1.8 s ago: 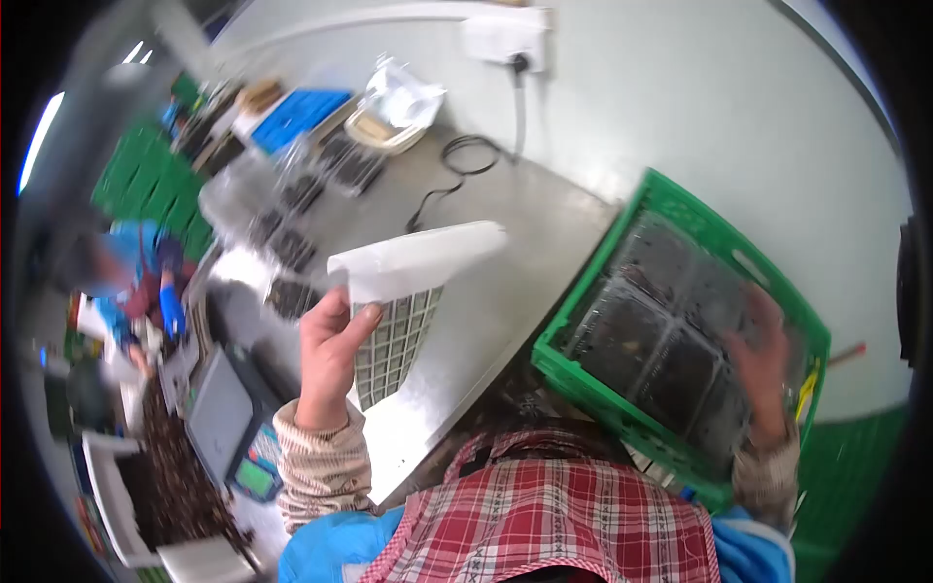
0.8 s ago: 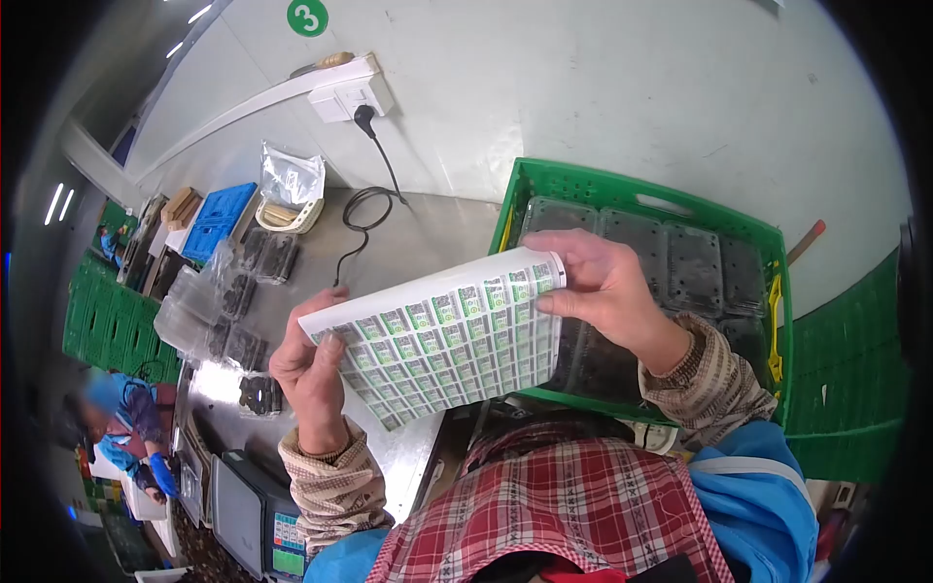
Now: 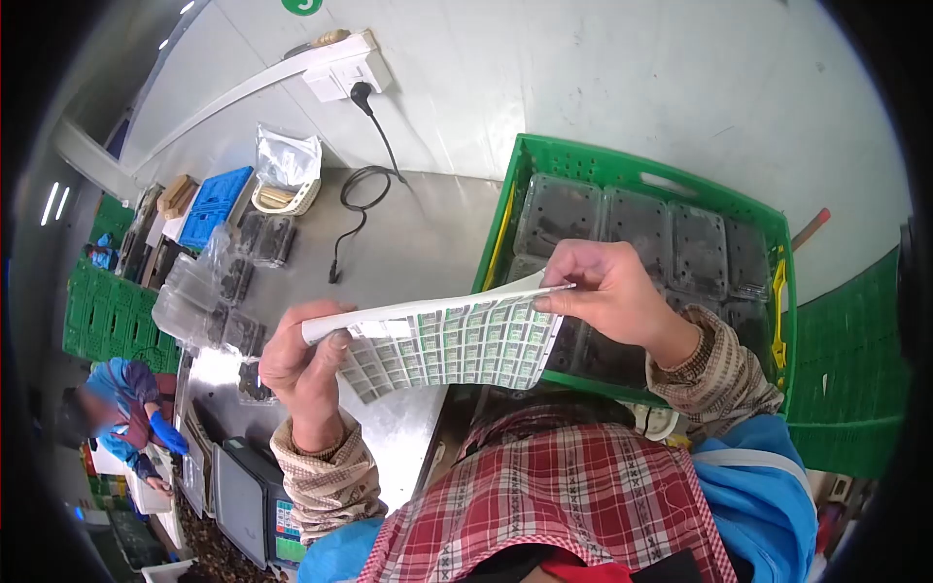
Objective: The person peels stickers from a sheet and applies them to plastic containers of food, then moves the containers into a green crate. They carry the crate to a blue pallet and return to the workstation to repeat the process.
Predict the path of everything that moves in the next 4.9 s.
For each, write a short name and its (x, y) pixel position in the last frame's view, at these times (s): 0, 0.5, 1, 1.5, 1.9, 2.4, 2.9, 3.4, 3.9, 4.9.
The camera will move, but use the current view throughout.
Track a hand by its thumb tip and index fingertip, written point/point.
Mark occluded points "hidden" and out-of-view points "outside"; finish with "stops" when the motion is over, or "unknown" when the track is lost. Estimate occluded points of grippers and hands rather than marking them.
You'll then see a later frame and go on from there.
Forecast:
sheet of green and white stickers: (445, 341) (456, 360) (441, 367) (453, 376) (473, 356) (545, 331) (614, 320) (650, 317) (657, 333) (624, 322)
left hand: (343, 333)/(339, 316) (376, 316)/(374, 316) (346, 316)/(353, 328) (355, 335)/(361, 341) (377, 306)/(385, 314) (464, 270)/(471, 282) (554, 254)/(553, 255) (622, 276)/(612, 280) (619, 266)/(616, 275) (566, 266)/(564, 280)
right hand: (543, 304)/(545, 293) (527, 313)/(511, 282) (548, 258)/(544, 258) (598, 253)/(608, 232) (630, 270)/(634, 244) (695, 285)/(685, 266) (739, 305)/(721, 286) (669, 298)/(661, 262) (658, 283)/(657, 270) (691, 203)/(688, 191)

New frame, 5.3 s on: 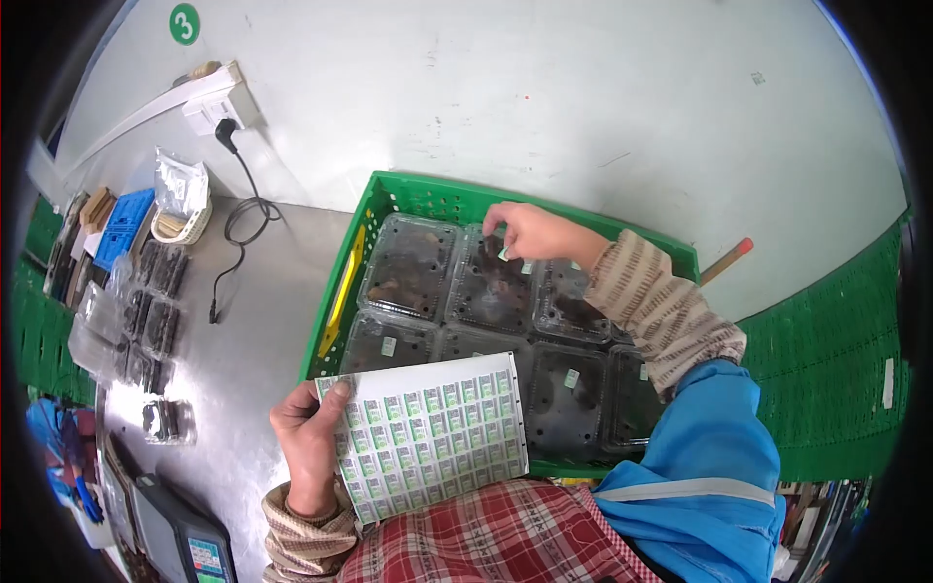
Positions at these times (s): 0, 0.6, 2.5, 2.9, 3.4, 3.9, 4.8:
sheet of green and white stickers: (430, 434) (290, 386) hidden hidden hidden hidden hidden
green plastic crate with yellow latches: (496, 328) (496, 328) outside outside outside outside outside
left hand: (341, 386)/(344, 399) (195, 374)/(204, 379) outside outside outside outside outside
right hand: (505, 258)/(492, 231) (398, 240)/(382, 219) outside unknown

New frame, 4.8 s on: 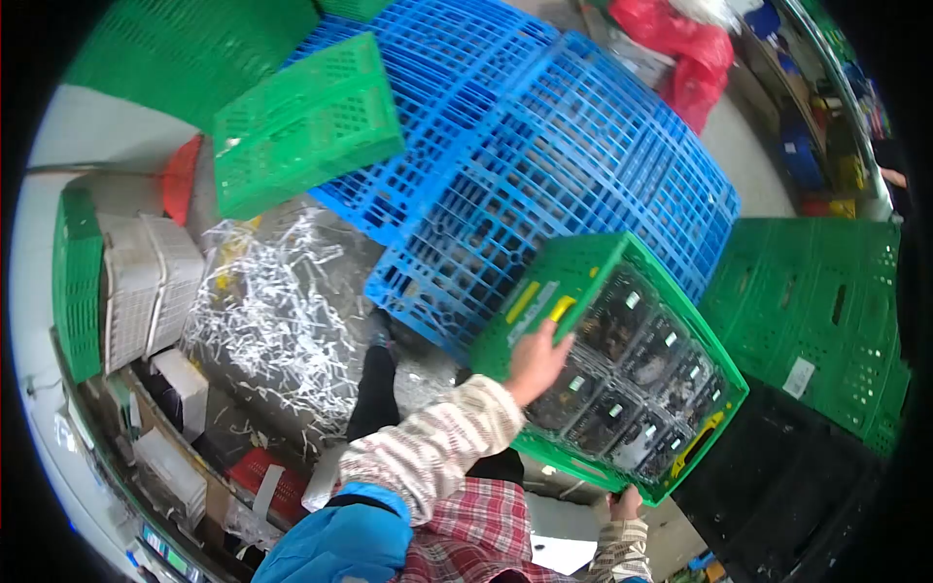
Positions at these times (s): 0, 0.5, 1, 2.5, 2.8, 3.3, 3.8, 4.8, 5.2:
green folding crate with yellow latches: hidden (73, 283) (73, 283) (58, 258) (70, 250) (66, 261) (48, 289) (41, 306) (41, 306)
left hand: (568, 340)/(553, 337) (202, 436)/(213, 435) (96, 416)/(108, 415) (31, 323)/(35, 324) (51, 314)/(52, 305) (53, 321)/(50, 310) (45, 329)/(47, 331) (79, 461)/(85, 468) (105, 497)/(109, 498)
right hand: (629, 482)/(621, 483) (406, 492)/(413, 506) (123, 325)/(132, 322) (32, 254)/(31, 251) (49, 267)/(49, 263) (53, 285)/(53, 281) (31, 290)/(31, 283) (54, 432)/(52, 430) (76, 439)/(76, 429)

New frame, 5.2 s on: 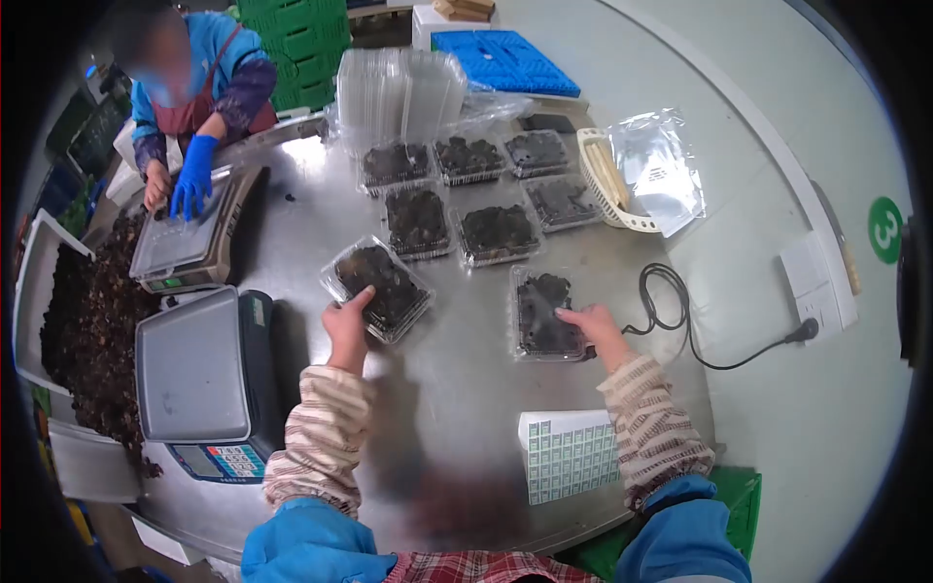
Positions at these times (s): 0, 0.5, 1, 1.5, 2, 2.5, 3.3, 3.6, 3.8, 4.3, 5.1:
clear plastic container of dark food: (376, 287) (404, 196) (397, 320) (355, 417) (581, 513) (717, 553) (724, 532) hidden hidden hidden hidden
clear plastic container of dark food: (547, 315) (482, 216) (519, 343) (465, 396) (690, 516) (711, 578) (702, 577) hidden hidden hidden hidden
clear plastic container of dark food: (417, 222) (417, 222) (393, 350) (363, 443) (596, 480) (698, 560) (697, 541) hidden hidden hidden hidden
clear plastic container of dark food: (497, 233) (497, 233) (505, 325) (437, 411) (653, 534) outside outside hidden hidden hidden hidden
clear plastic container of dark food: (395, 166) (395, 166) (395, 166) (395, 166) (395, 166) (395, 166) (395, 166) (395, 166) (395, 166) (396, 167) (347, 283)
clear plastic container of dark food: (469, 157) (469, 157) (469, 157) (469, 157) (469, 157) (469, 157) (469, 157) (469, 157) (469, 157) (469, 157) (443, 278)
clear plastic container of dark food: (536, 152) (536, 152) (536, 152) (536, 152) (536, 152) (536, 152) (536, 152) (536, 152) (536, 152) (536, 152) (524, 246)
clear plastic container of dark food: (563, 201) (563, 201) (563, 201) (563, 201) (563, 201) (563, 201) (563, 201) (563, 201) (563, 201) (549, 215) (590, 325)
left hand: (369, 289)/(360, 293) (403, 183)/(401, 177) (386, 327)/(373, 293) (345, 426)/(340, 402) (544, 538)/(534, 468) (712, 548)/(713, 525) (709, 531)/(709, 521) (671, 540)/(672, 534) (710, 567)/(717, 547) (457, 188)/(436, 152) (421, 321)/(414, 283)
right hand: (559, 319)/(575, 321) (487, 215)/(491, 193) (538, 334)/(544, 329) (477, 387)/(491, 366) (704, 518)/(704, 502) (721, 582)/(714, 578) (666, 560)/(693, 546) (669, 570)/(691, 560) (728, 543)/(745, 530) (549, 200)/(564, 168) (539, 296)/(529, 256)

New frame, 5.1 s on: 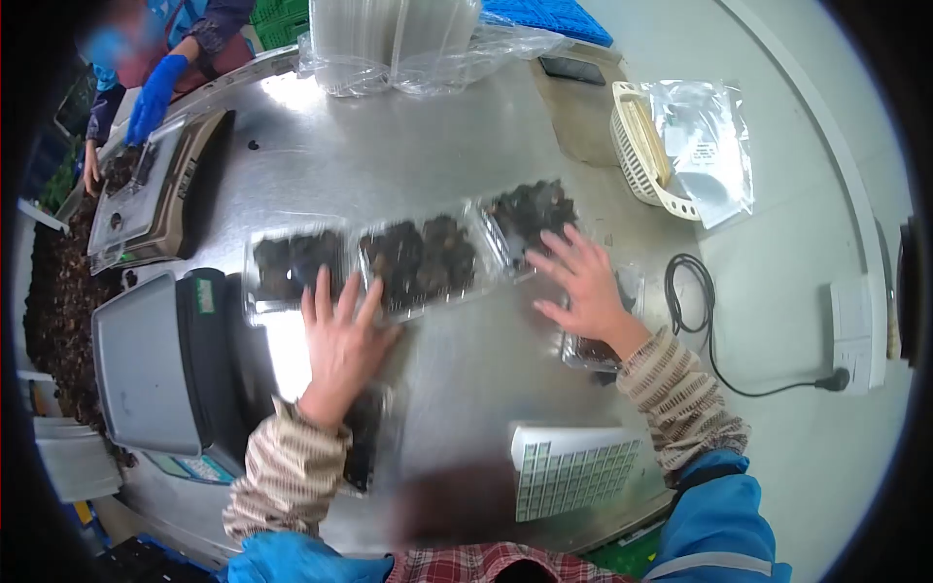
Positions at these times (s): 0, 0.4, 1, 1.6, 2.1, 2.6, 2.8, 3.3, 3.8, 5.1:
clear plastic container of dark food: (296, 270) (288, 342) (288, 342) (274, 417) (337, 296) stops
clear plastic container of dark food: (423, 262) (424, 358) (503, 229) (387, 361) (387, 361) (396, 365) (368, 334) (453, 400) (450, 491) hidden
clear plastic container of dark food: (532, 222) (496, 326) (496, 326) (496, 326) (496, 326) (496, 326) (496, 326) (540, 339) (532, 385) outside
clear plastic container of dark food: (601, 328) (602, 336) (572, 267) (493, 454) (422, 526) (561, 364) (539, 340) (560, 314) (547, 376) outside
clear plastic container of dark food: (364, 434) (364, 434) (364, 434) (364, 434) (310, 573) (408, 471) (364, 411) (372, 450) (361, 555) outside
left hand: (388, 325)/(379, 278) (420, 361)/(391, 315) (492, 258)/(496, 249) (291, 409)/(253, 377) (280, 559)/(280, 529) (360, 486)/(375, 447) (311, 395)/(324, 375) (288, 443)/(318, 428) (300, 571)/(333, 561) outside
right hand: (546, 300)/(540, 249) (630, 331)/(640, 329) (612, 280)/(604, 277) (532, 489)/(526, 461) (439, 567)/(430, 549) (591, 429)/(559, 408) (569, 371)/(545, 356) (577, 365)/(546, 342) (569, 453)/(546, 426) outside

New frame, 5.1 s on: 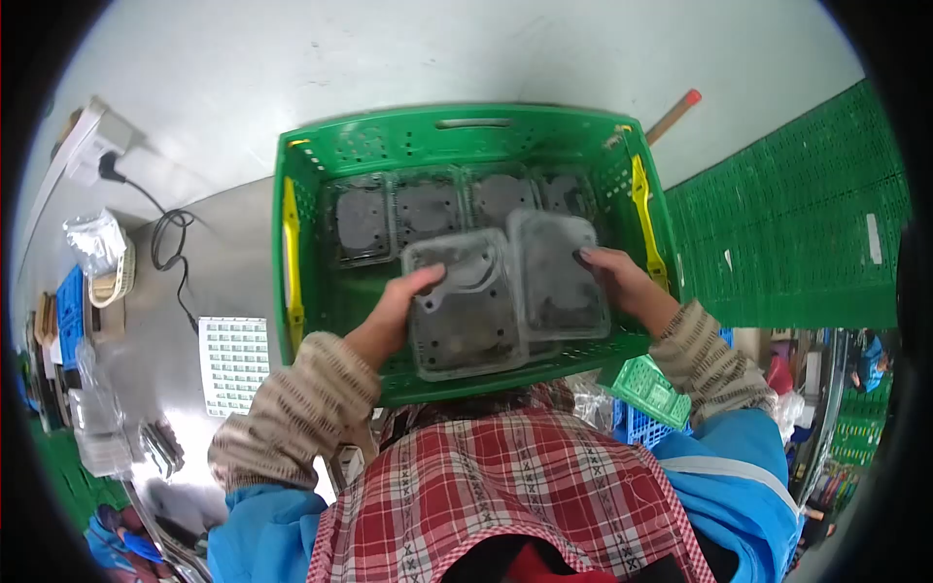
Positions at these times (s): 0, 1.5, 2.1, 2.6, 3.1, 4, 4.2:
sheet of green and white stickers: (235, 364) (235, 364) (241, 408) (209, 412) (302, 414) (254, 487) (295, 471)
clear plastic container of dark food: (464, 303) (354, 360) (314, 474) (314, 474) hidden hidden hidden
left hand: (434, 274)/(451, 281) (279, 395)/(270, 359) (228, 441)/(234, 448) (249, 497)/(235, 481) (285, 464)/(263, 462) (202, 530)/(194, 515) (215, 517)/(209, 503)
right hand: (585, 248)/(570, 255) (613, 285)/(622, 264) (454, 342)/(450, 310) (252, 471)/(195, 458) (285, 461)/(255, 452) (393, 292)/(404, 270) (440, 303)/(437, 287)

